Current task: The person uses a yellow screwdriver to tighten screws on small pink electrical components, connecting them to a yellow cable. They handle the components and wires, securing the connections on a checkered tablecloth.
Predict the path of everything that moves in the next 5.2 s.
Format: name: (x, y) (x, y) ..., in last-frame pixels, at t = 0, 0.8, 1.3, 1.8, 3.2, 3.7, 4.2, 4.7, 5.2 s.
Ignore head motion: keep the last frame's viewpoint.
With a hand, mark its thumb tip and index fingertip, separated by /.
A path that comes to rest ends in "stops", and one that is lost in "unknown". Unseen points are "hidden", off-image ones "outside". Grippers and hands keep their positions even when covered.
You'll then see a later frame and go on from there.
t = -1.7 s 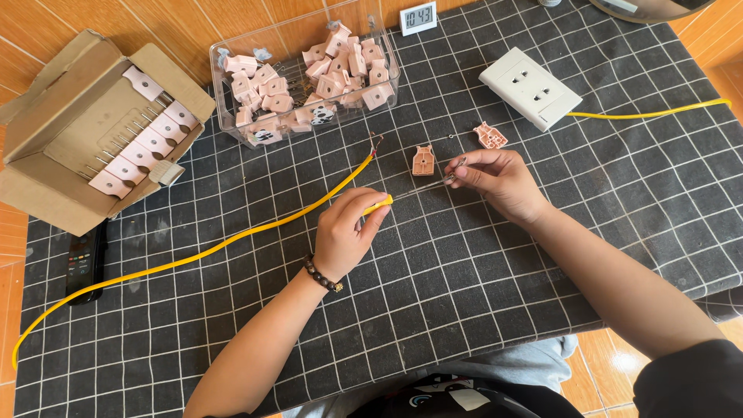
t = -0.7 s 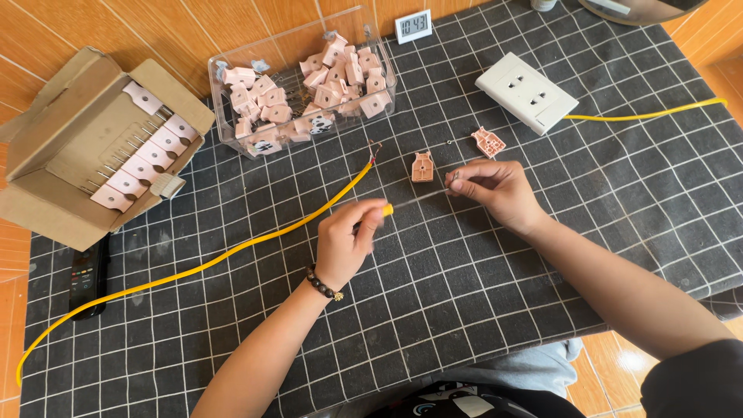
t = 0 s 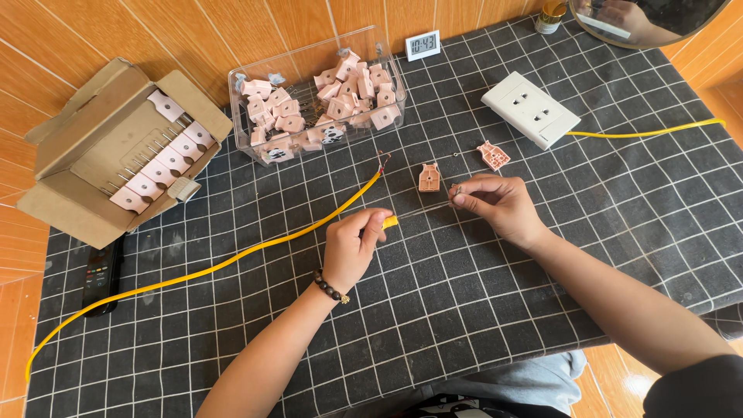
yellow screwdriver: (395, 219) (399, 239) (403, 224) stops
metal plug prong: (454, 194) (449, 203) (445, 210) (445, 210) (445, 210) (445, 210) (445, 210) (443, 198) (450, 185)
left hand: (384, 216)/(392, 212) (394, 245)/(398, 235) unknown
right hand: (453, 199)/(450, 194) (452, 213)/(448, 208) (479, 299)/(485, 286) unknown

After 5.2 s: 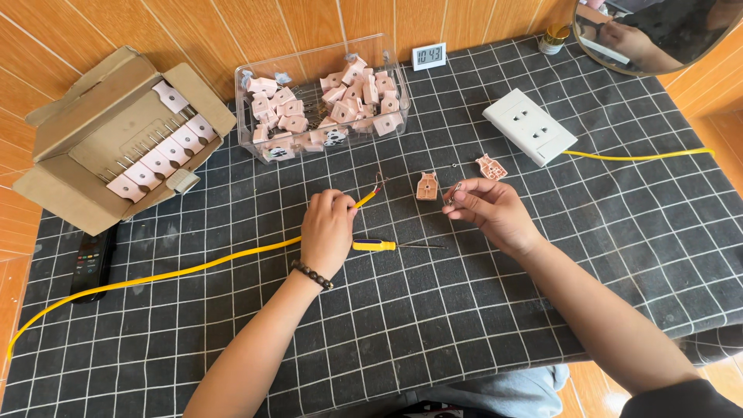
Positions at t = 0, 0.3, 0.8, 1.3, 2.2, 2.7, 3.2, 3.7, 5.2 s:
yellow screwdriver: (392, 245) (392, 245) (392, 245) (392, 245) (367, 212) (380, 224) (376, 229) (374, 230) (382, 226)
yellow cable with stripped end: (197, 268) (214, 277) (223, 278) (225, 278) (227, 287) stops
metal plug prong: (449, 199) (452, 202) (443, 218) (445, 218) (450, 198) (445, 200) (438, 209) (439, 209) (445, 204)
left hand: (352, 209)/(351, 205) (393, 237)/(402, 228) (401, 247)/(418, 236) (404, 251)/(420, 242) (357, 217)/(363, 202) (381, 231)/(384, 218) (376, 227)/(379, 220) stops
right hand: (456, 193)/(451, 192) (454, 201)/(450, 197) (447, 219)/(444, 214) (448, 215)/(443, 211) (455, 192)/(452, 188) (448, 198)/(446, 196) (441, 209)/(439, 203) (442, 209)/(440, 203) (447, 205)/(447, 199)

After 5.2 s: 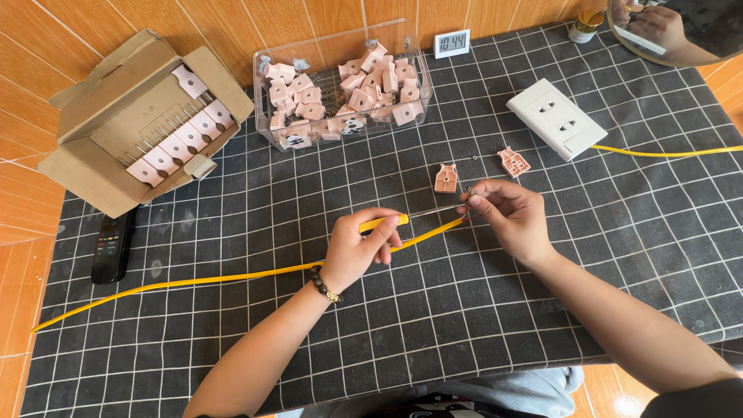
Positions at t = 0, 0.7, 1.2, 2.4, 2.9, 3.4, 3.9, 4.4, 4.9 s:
yellow screwdriver: (405, 218) (416, 234) (381, 206) (381, 207) (381, 207) (381, 207) (381, 207) (381, 207) (390, 205)
yellow cable with stripped end: (248, 276) (250, 278) (251, 278) (258, 288) (257, 288) (256, 289) (254, 289) (255, 285) (252, 279)
metal plug prong: (470, 197) (466, 199) (470, 197) (469, 178) stops
left hand: (395, 221)/(402, 217) (404, 240)/(422, 236) (384, 212)/(382, 201) (422, 247)/(432, 233) (421, 247)/(434, 228) (421, 251)/(440, 235) (419, 247)/(437, 232) (414, 238)/(428, 227) (379, 205)/(388, 194)
right hand: (469, 199)/(469, 193) (466, 200)/(465, 195) (475, 189)/(472, 187) (480, 197)/(483, 186) (487, 179)/(484, 176) (483, 187)/(480, 183) stops

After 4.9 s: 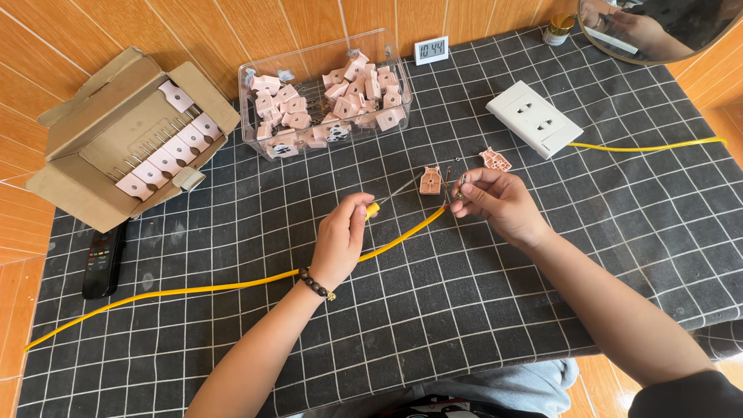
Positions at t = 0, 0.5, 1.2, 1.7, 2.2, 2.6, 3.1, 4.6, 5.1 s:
yellow screwdriver: (375, 207) (393, 220) (395, 220) (395, 226) (402, 232) (401, 228) (396, 223) (367, 209) (367, 209)
pink ribbed plug shell half: (495, 160) (495, 160) (495, 160) (495, 160) (495, 160) (495, 160) (495, 160) (495, 160) (467, 180)
left hand: (364, 208)/(372, 197) (387, 229)/(393, 215) (388, 229)/(397, 220) (388, 234)/(394, 221) (396, 243)/(412, 237) (390, 238)/(403, 225) (387, 232)/(401, 225) (404, 246)/(412, 229) (404, 247)/(412, 229)
right hand: (463, 185)/(457, 184) (458, 190)/(452, 189) (451, 197)/(448, 195) (450, 198)/(447, 197) (451, 199)/(447, 198) (450, 199)/(446, 199) (450, 200)/(445, 200) (486, 176)/(504, 149) (467, 187)/(476, 157)

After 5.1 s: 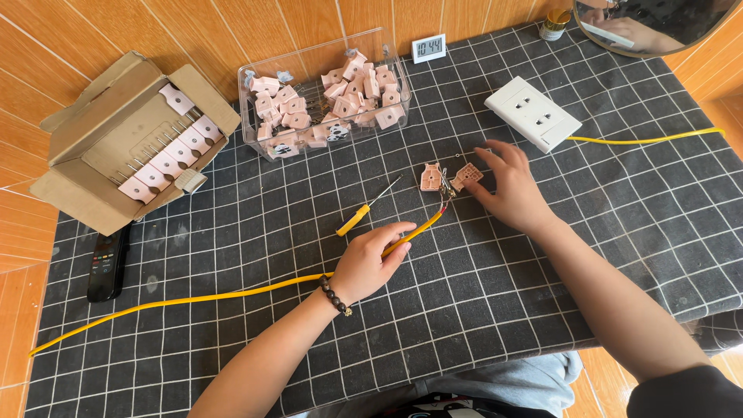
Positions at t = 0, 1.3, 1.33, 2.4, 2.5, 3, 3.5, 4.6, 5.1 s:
yellow cable with stripped end: (246, 293) (247, 293) (247, 292) (247, 290) (248, 293) (247, 291) (246, 290) (252, 310) (248, 306)
pink ribbed plug shell half: (467, 176) (428, 214) (428, 213) (454, 191) (453, 190) (454, 191) (449, 195) (454, 194) (452, 200)
left hand: (405, 245)/(413, 227) (407, 241)/(414, 227) (407, 241)/(414, 227) (391, 234)/(413, 221) (392, 234)/(413, 220) (393, 235)/(412, 223) (389, 234)/(410, 223) (402, 251)/(423, 235) (413, 254)/(431, 240)
right hand: (467, 184)/(475, 154) (427, 238)/(427, 201) (427, 239)/(426, 201) (441, 201)/(435, 193) (441, 199)/(434, 194) (441, 200)/(436, 196) (438, 210)/(432, 198) (452, 187)/(438, 188) (448, 193)/(439, 200)

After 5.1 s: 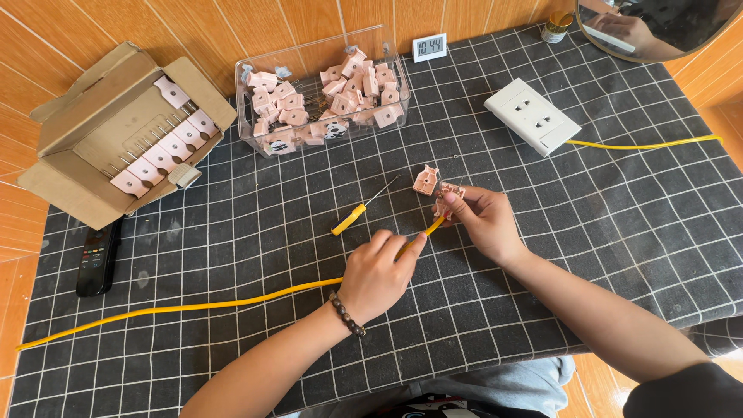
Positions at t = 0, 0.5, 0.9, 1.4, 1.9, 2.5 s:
metal plug prong: (440, 194) (426, 224) (421, 224) (418, 225) (417, 223) (409, 244)
metal plug prong: (452, 189) (447, 214) (446, 217) (445, 219) (442, 210) (425, 225)
pink ribbed plug shell half: (448, 200) (436, 220) (433, 220) (430, 223) (431, 215) (417, 235)
left hand: (408, 254)/(426, 240) (427, 247)/(430, 236) (421, 241)/(423, 236) (418, 243)/(421, 238) (409, 227)/(407, 217) (410, 233)/(413, 225)
right hand: (444, 193)/(435, 200) (430, 223)/(419, 213) (426, 228)/(415, 214) (421, 231)/(414, 220) (422, 216)/(416, 223) (411, 239)/(406, 244)

